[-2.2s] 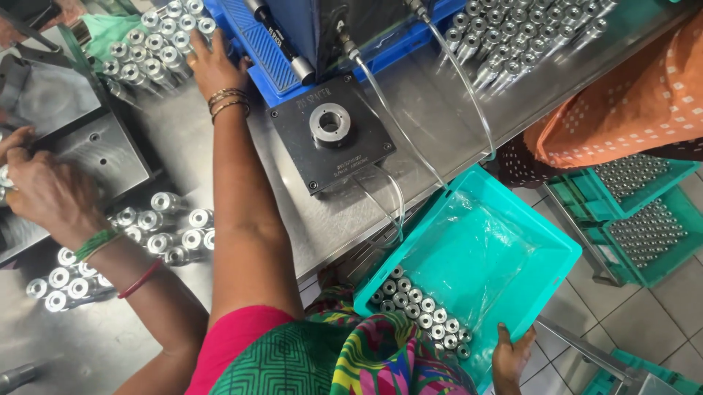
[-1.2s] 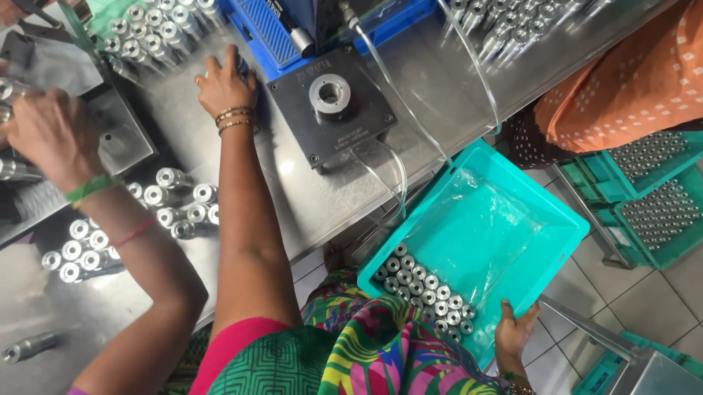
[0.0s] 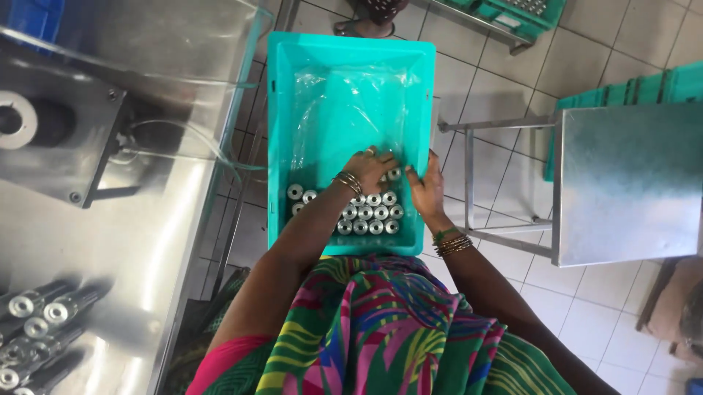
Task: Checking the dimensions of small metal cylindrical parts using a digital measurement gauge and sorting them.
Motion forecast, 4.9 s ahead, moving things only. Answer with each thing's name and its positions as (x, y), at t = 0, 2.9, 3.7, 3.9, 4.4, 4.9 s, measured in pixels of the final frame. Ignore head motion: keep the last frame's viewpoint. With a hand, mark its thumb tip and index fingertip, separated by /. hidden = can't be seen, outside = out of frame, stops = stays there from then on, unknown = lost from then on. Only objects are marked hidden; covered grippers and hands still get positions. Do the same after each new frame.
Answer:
teal plastic bin: (349, 145) (389, 149) (367, 138) (363, 133) (369, 133) (377, 131)
handful of metal cylinders: hidden outside (80, 205) (302, 163) (338, 179) (320, 187)
left hand: (389, 184)/(397, 162) outside (115, 181)/(93, 187) (326, 165)/(305, 158) (348, 191)/(351, 173) (327, 179)/(327, 179)
right hand: (408, 165)/(423, 147) (434, 183)/(432, 181) (422, 163)/(437, 141) (414, 159)/(427, 138) (419, 162)/(433, 141) (423, 161)/(436, 141)

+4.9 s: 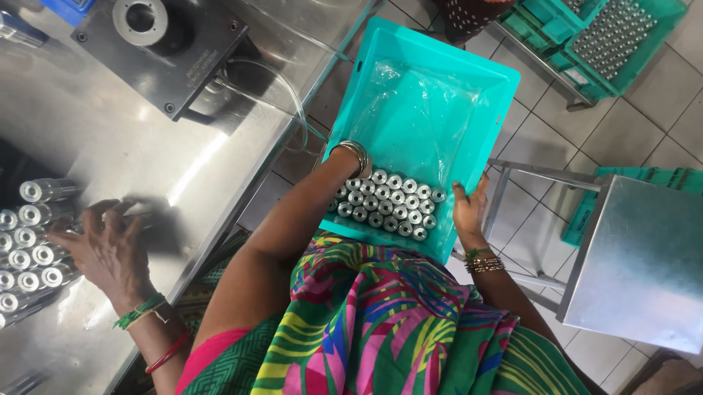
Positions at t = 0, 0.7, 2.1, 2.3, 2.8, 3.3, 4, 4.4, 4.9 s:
teal plastic bin: (423, 140) (422, 162) (405, 156) (404, 148) (400, 142) (407, 141) (404, 139) stops
handful of metal cylinders: hidden outside (40, 71) (63, 89) (96, 121) (371, 143) (354, 150) (362, 158) (363, 158)
left hand: (358, 170)/(356, 170) (6, 27)/outside (82, 67)/(35, 38) (87, 78)/(33, 58) (121, 118)/(87, 91) (380, 146)/(401, 136) (380, 156)/(374, 149) (389, 175)/(385, 158) (392, 167)/(393, 158)
right hand: (457, 184)/(476, 169) (457, 202)/(477, 186) (445, 193)/(469, 176) (443, 191)/(466, 172) (441, 184)/(460, 168) (443, 182)/(463, 166) (441, 180)/(459, 164) stops

